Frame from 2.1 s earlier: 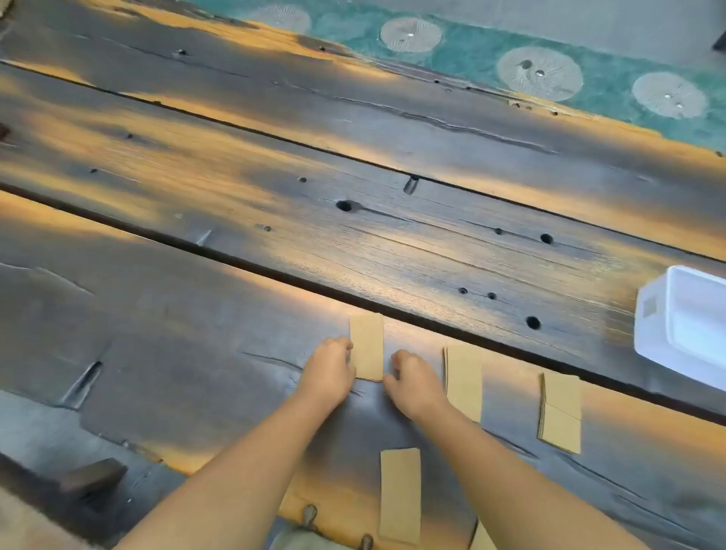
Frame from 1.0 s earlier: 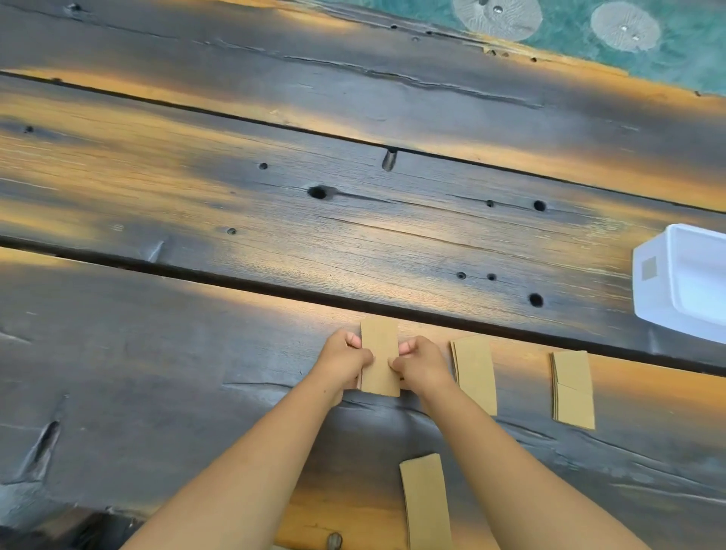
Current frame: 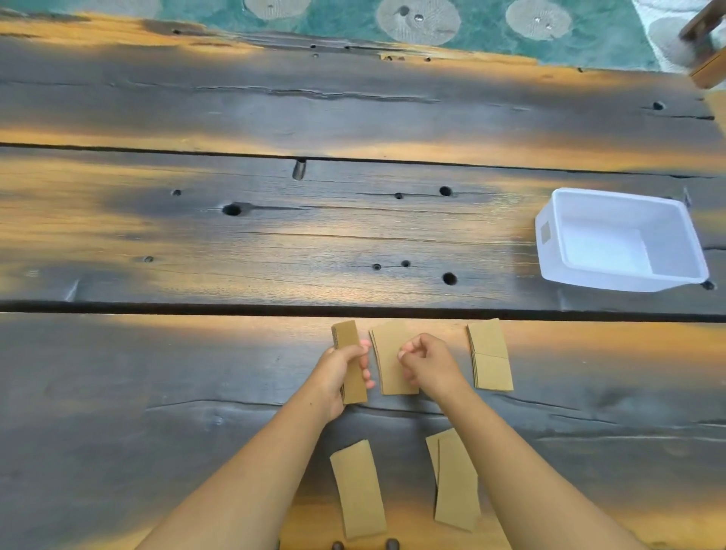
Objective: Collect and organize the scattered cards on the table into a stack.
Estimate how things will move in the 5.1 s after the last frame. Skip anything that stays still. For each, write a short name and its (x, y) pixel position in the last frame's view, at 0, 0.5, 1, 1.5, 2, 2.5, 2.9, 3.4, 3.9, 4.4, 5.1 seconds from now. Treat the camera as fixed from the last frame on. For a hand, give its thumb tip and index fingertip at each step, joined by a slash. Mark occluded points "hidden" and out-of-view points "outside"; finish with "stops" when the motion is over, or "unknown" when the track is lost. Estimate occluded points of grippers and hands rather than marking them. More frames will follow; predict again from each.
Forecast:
stack of brown cardboard cards: (349, 362) (355, 366) (352, 375) (332, 364) (345, 375) (432, 381) (459, 368) (473, 356) (467, 360) (441, 407) (316, 502)
small pile of brown cards: (394, 358) (394, 357) (389, 370) (373, 362) hidden hidden hidden hidden hidden hidden hidden
small pile of brown cards: (490, 355) (490, 355) (490, 355) (490, 355) (490, 355) (490, 355) (494, 354) (489, 353) (497, 358) (452, 398) hidden
left hand: (368, 352)/(372, 347) (366, 360)/(366, 349) (361, 372)/(363, 359) (352, 331)/(355, 347) (371, 358)/(367, 356) (447, 376)/(440, 369) (475, 366)/(467, 356) (483, 354)/(477, 340) (480, 359)/(470, 345) (455, 374)/(448, 381) (338, 489)/(341, 482)
right hand: (400, 355)/(402, 353) (409, 356)/(414, 350) (399, 365)/(401, 365) (382, 360)/(378, 357) (365, 372)/(360, 366) (442, 377)/(456, 371) (503, 362)/(509, 354) (508, 350)/(510, 347) (508, 352)/(514, 353) (462, 393)/(456, 392) (364, 467)/(367, 463)

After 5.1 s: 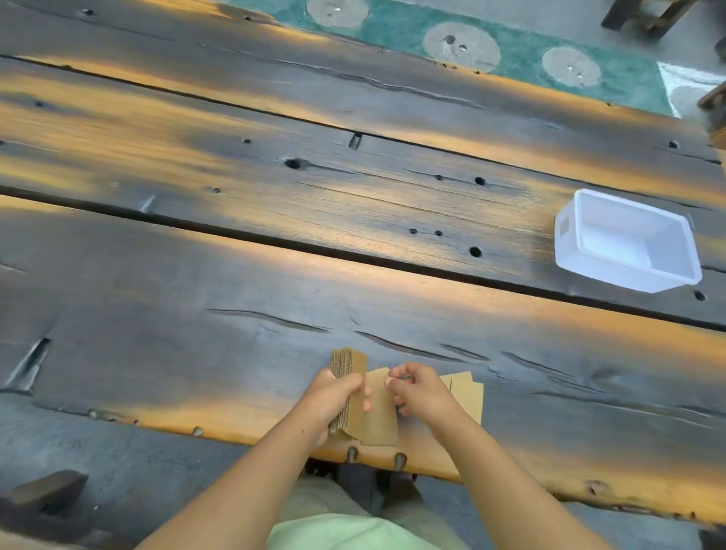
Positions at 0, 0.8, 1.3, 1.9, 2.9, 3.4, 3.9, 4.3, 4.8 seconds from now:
stack of brown cardboard cards: (348, 392) (332, 410) (339, 401) (368, 388) (427, 414) (424, 412) (457, 370) (467, 347) (525, 337)
small pile of brown cards: (380, 408) (371, 409) (395, 395) (384, 391) hidden hidden hidden hidden hidden
small pile of brown cards: (465, 398) (465, 398) (465, 398) (465, 398) (454, 414) (459, 414) (472, 371) hidden hidden
left hand: (366, 388)/(367, 387) (348, 395)/(347, 401) (362, 380)/(359, 388) (394, 368)/(385, 372) (447, 395)/(442, 406) (439, 390)/(439, 401) (476, 351)/(471, 350) (495, 333)/(498, 335) (564, 352)/(542, 311)
right hand: (387, 381)/(390, 379) (381, 409)/(384, 412) (409, 400)/(407, 398) (386, 383)/(377, 393) (474, 418)/(471, 411) (471, 411)/(471, 416) (485, 362)/(480, 365) (485, 335)/(478, 340) (527, 362)/(501, 357)

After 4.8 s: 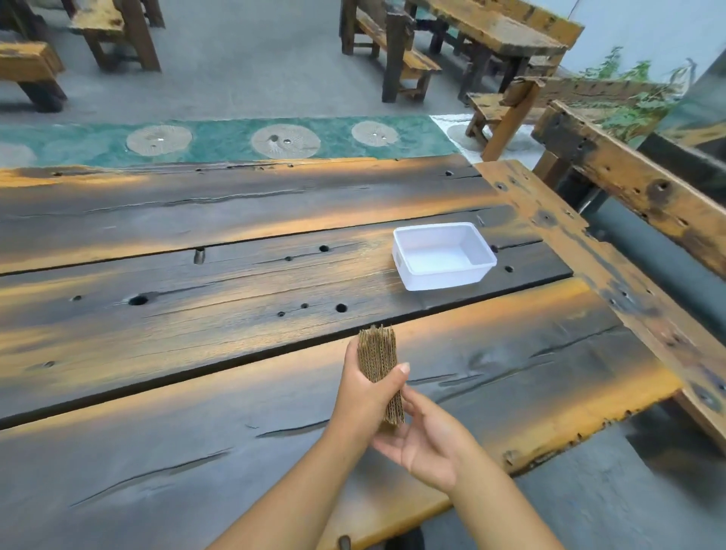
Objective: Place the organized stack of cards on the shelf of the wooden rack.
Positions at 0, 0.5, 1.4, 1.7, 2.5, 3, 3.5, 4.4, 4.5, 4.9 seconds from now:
stack of brown cardboard cards: (380, 369) (541, 395) outside outside hidden hidden hidden hidden hidden hidden
left hand: (405, 368)/(383, 341) (569, 396)/(543, 371) outside outside unknown
right hand: (390, 388)/(374, 393) (555, 410)/(537, 406) outside outside unknown

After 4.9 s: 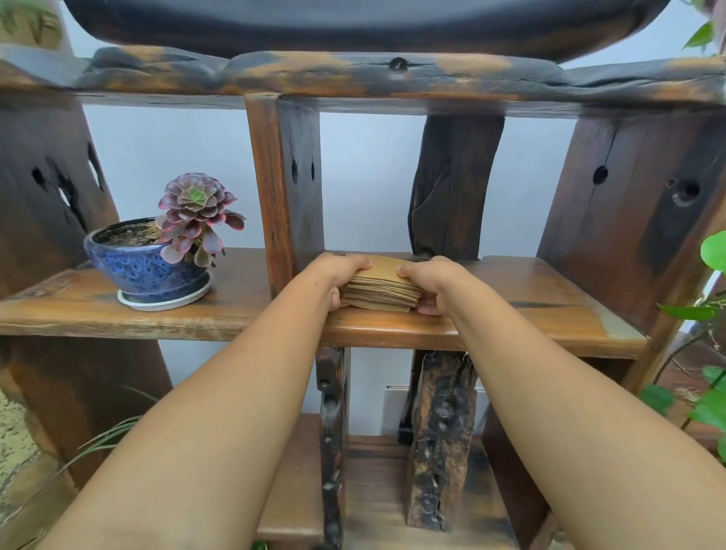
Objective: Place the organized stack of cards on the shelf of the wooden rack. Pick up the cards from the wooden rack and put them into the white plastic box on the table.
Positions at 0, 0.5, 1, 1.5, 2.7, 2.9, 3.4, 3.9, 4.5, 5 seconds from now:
stack of brown cardboard cards: (381, 282) (391, 277) (311, 475) hidden hidden hidden hidden hidden hidden hidden
left hand: (374, 264)/(359, 269) (373, 257)/(371, 260) (276, 473)/(280, 439) unknown
right hand: (395, 271)/(409, 275) (407, 269)/(407, 270) (338, 467)/(333, 432) unknown

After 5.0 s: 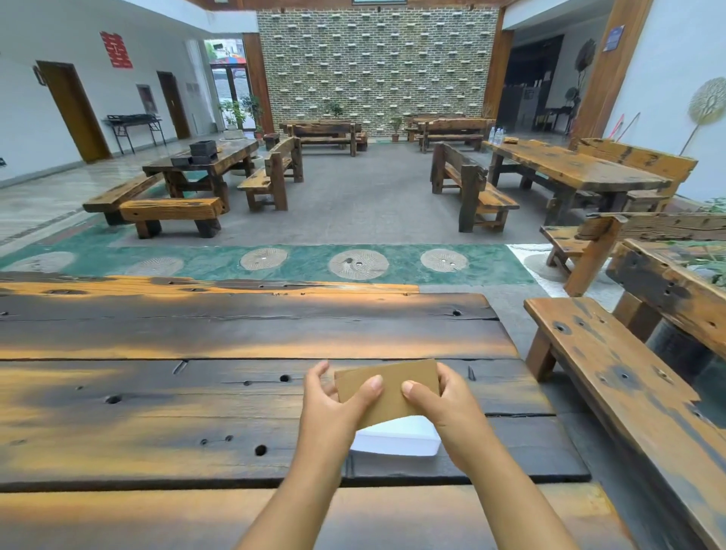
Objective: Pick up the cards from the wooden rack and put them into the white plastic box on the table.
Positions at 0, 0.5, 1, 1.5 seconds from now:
left hand: (386, 383)/(344, 357) (378, 380)/(364, 378) (372, 384)/(359, 379) (373, 381)/(373, 384)
right hand: (403, 388)/(400, 375) (400, 392)/(395, 380) (400, 384)/(398, 382) (392, 384)/(395, 390)

